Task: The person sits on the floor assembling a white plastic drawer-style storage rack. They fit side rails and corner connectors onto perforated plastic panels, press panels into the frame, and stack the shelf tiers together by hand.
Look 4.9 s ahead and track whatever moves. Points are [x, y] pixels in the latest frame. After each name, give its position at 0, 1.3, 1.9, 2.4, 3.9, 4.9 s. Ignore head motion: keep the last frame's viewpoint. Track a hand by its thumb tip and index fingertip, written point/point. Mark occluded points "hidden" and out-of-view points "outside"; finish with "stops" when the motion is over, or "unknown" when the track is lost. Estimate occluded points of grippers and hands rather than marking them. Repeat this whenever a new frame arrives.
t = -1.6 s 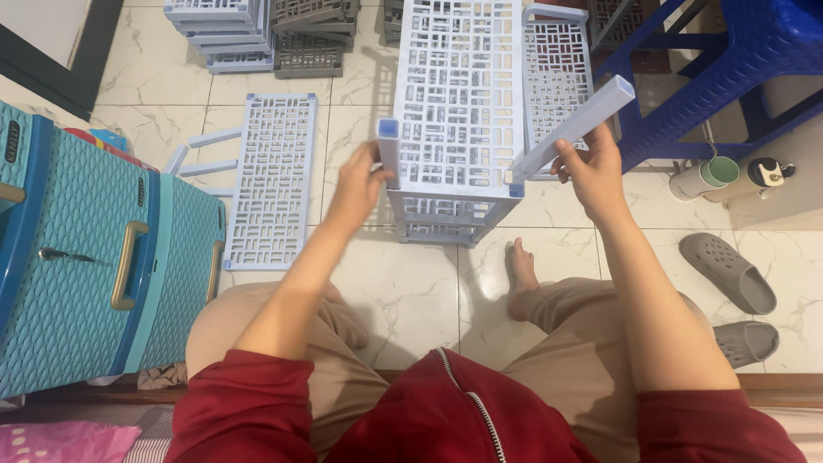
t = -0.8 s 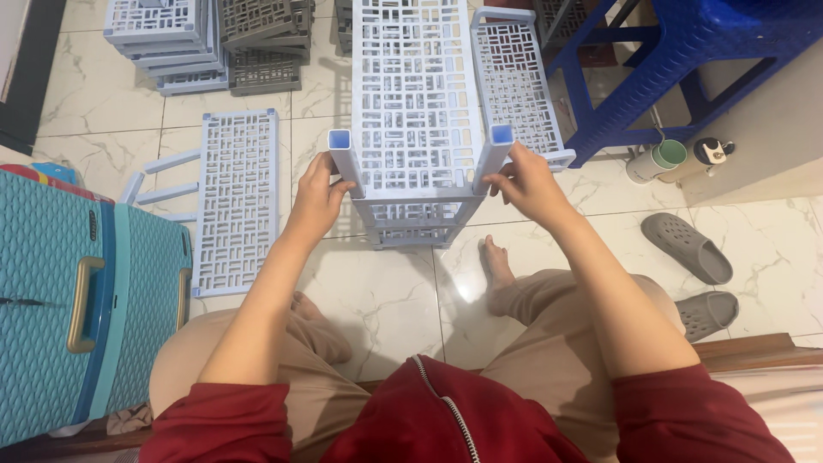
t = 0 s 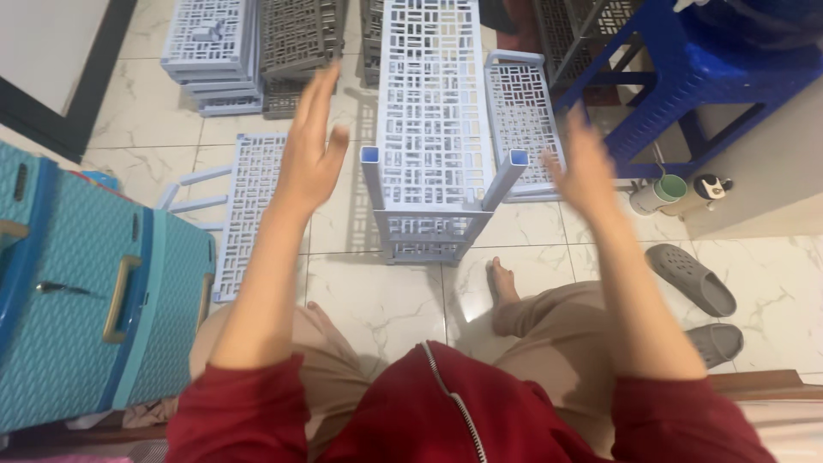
pale blue perforated shelf panel: [251, 212] [251, 212] [251, 212] [268, 208] [410, 31] [449, 68]
left hand: [350, 125]/[336, 63] [316, 95]/[291, 53] [236, 273]/[232, 276] [252, 300]/[231, 303] [312, 109]/[325, 112] [365, 131]/[375, 129]
right hand: [543, 156]/[580, 101] [465, 125]/[463, 103] [308, 256]/[311, 262] [304, 274]/[321, 270] [497, 74]/[486, 81] [522, 85]/[510, 99]

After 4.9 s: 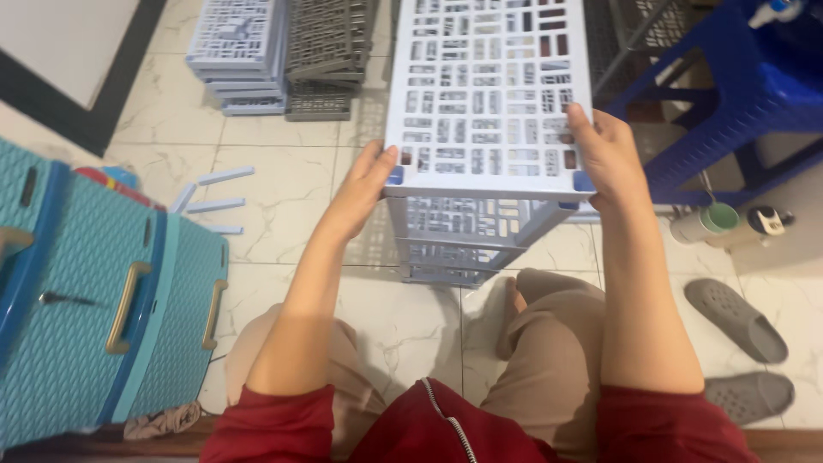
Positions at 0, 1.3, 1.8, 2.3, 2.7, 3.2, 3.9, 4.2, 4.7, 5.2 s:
pale blue plastic shelf rack: [465, 219] [465, 219] [465, 219] [465, 219] [465, 219] [465, 219] [465, 219] [460, 143] [358, 127] [393, 123]
pale blue perforated shelf panel: [489, 84] [484, 93] [487, 86] [482, 69] [485, 70] [485, 70] [485, 70] [476, 60] [337, 55] [382, 43]
pale blue square plastic post: [541, 223] [541, 223] [541, 223] [541, 223] [541, 223] [541, 223] [541, 223] [527, 214] [250, 224] [224, 197]
left hand: [392, 149]/[402, 146] [381, 148]/[395, 149] [530, 218]/[541, 155] [522, 191]/[549, 158] [383, 186]/[395, 134] [331, 196]/[271, 155] [464, 135]/[431, 66] [509, 315]/[471, 247] [369, 237]/[307, 218] [292, 136]/[279, 128]
right hand: [571, 106]/[555, 120] [599, 126]/[553, 128] [535, 214]/[550, 191] [513, 200]/[533, 189] [573, 188]/[593, 143] [310, 133]/[292, 80] [540, 93]/[589, 38] [579, 140]/[555, 133] [466, 81]/[447, 90] [493, 62]/[477, 64]

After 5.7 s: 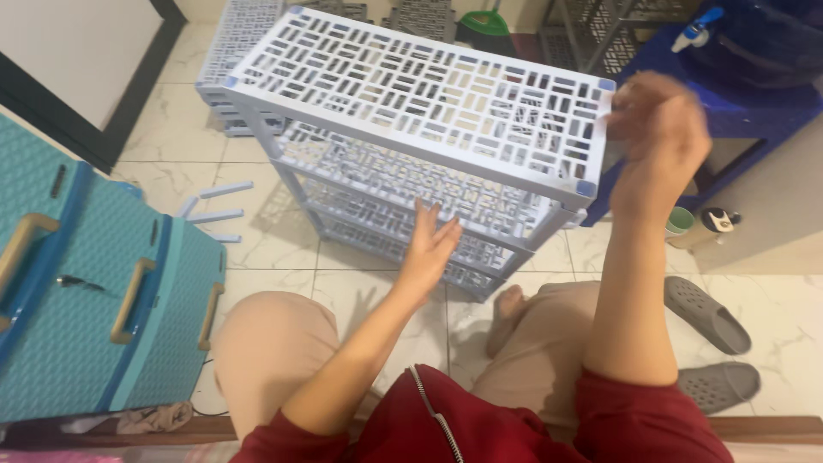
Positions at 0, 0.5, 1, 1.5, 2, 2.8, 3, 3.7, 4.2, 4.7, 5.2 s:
pale blue plastic shelf rack: [411, 161] [418, 168] [429, 180] [414, 190] stops
pale blue perforated shelf panel: [418, 98] [427, 108] [426, 128] [412, 128] [413, 134] stops
left hand: [455, 228]/[417, 198] [474, 186]/[479, 186] [430, 255]/[375, 209] [370, 241]/[343, 218] [349, 230]/[306, 191] [326, 219]/[305, 185] [330, 205]/[319, 182] [447, 224]/[462, 194] [450, 223]/[464, 197] [354, 103]/[331, 59] [377, 137]/[344, 89]
right hand: [656, 110]/[622, 113] [567, 154]/[557, 141] [589, 172]/[585, 144] [502, 201]/[516, 165] [468, 223]/[503, 176] [474, 223]/[520, 179] [473, 226]/[520, 181] [455, 236]/[463, 210] [453, 233]/[461, 207] [489, 100]/[518, 46] [432, 162]/[460, 103]

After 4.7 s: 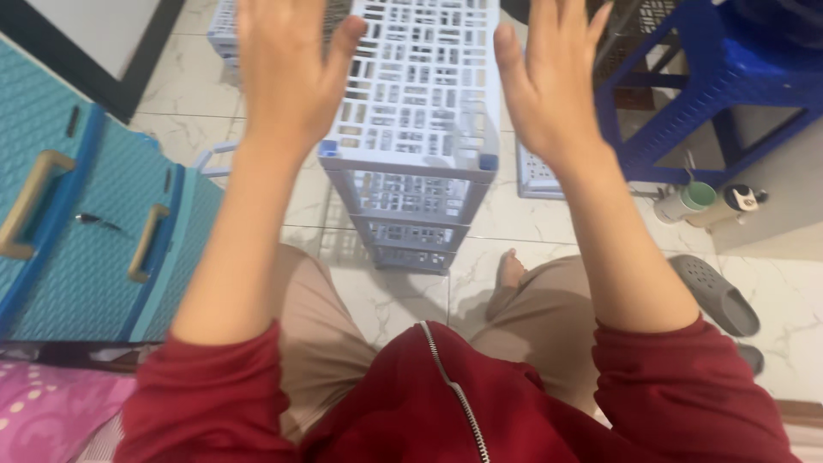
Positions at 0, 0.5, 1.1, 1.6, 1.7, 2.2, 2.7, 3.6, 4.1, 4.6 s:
pale blue plastic shelf rack: [414, 141] [414, 141] [416, 139] [425, 140] [426, 145] [455, 143] [402, 131] [442, 98] [456, 76] [439, 28]
pale blue perforated shelf panel: [417, 75] [417, 75] [422, 66] [430, 71] [431, 78] [456, 82] [426, 85] [449, 27] [454, 10] [441, 1]
pale blue square plastic post: hidden hidden hidden hidden hidden hidden [267, 45] [287, 91] [311, 93] [337, 83]
left hand: [356, 38]/outside [385, 86]/[352, 32] [361, 198]/[353, 184] [367, 193]/[359, 182] [367, 194]/[359, 182] [398, 207]/[387, 196] [418, 203]/[412, 171] [389, 93]/[383, 61] [398, 106]/[393, 57] [271, 204]/[262, 196]
right hand: [502, 42]/outside [441, 115]/[474, 51] [498, 193]/[506, 171] [494, 194]/[486, 181] [494, 195]/[486, 181] [530, 192]/[530, 177] [481, 229]/[538, 198] [481, 103]/[477, 78] [514, 69]/[508, 48] [294, 209]/[290, 201]

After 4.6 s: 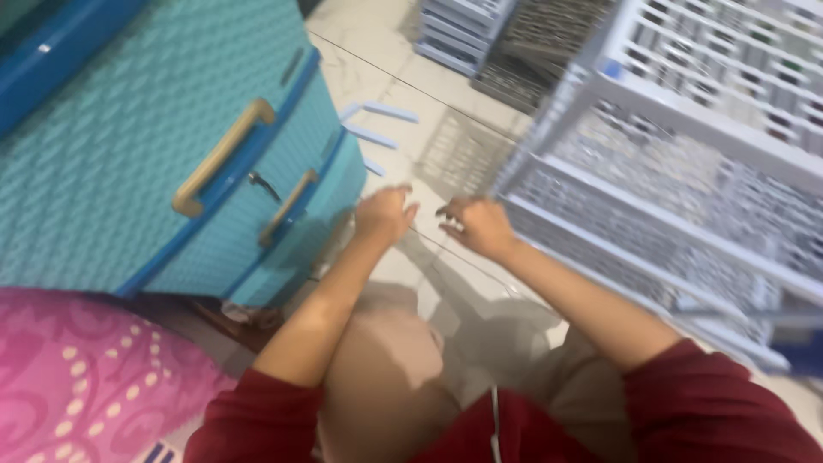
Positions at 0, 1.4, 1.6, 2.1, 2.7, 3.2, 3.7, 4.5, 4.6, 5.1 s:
pale blue square plastic post: [373, 167] [389, 176] [394, 146] [432, 115] [578, 116] [590, 131] [565, 144] hidden hidden hidden
pale blue square plastic post: [372, 135] [399, 127] [409, 90] outside outside outside outside [782, 67] [805, 72] outside
left hand: [415, 207]/[408, 192] [403, 197]/[390, 192] [407, 177]/[397, 168] [455, 156]/[448, 139] [552, 151]/[567, 126] [548, 160]/[570, 133] [524, 165]/[550, 139] [676, 30]/outside [676, 43]/outside [663, 42]/outside
right hand: [441, 229]/[440, 217] [393, 154]/[402, 131] [399, 131]/[410, 112] [508, 85]/[526, 63] [635, 100]/[617, 91] [620, 74]/[606, 92] [583, 103]/[573, 116] [660, 169]/[633, 185] [677, 175]/[645, 191] [691, 144]/[675, 162]

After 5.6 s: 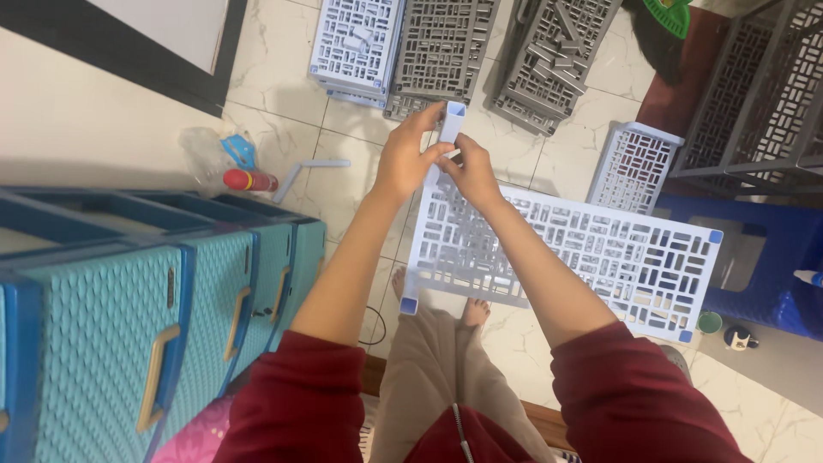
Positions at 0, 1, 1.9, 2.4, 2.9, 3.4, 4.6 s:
pale blue square plastic post: [449, 132] [437, 187] [391, 156] [391, 156] [391, 156] hidden hidden
pale blue square plastic post: [325, 163] [325, 163] [325, 163] [325, 163] [325, 163] [325, 163] [348, 144]
pale blue square plastic post: [287, 183] [287, 183] [287, 183] [287, 183] [287, 183] [287, 183] [319, 148]
left hand: [451, 149]/[439, 105] [435, 201]/[438, 178] [418, 203]/[403, 175] [389, 215]/[384, 198] [348, 191]/[345, 183] [315, 195]/[304, 187] [333, 165]/[331, 146]
right hand: [437, 159]/[444, 144] [442, 196]/[442, 179] [403, 135]/[426, 89] [477, 90]/[498, 74] [374, 106]/[380, 92] [351, 173]/[355, 167] [342, 153]/[357, 140]

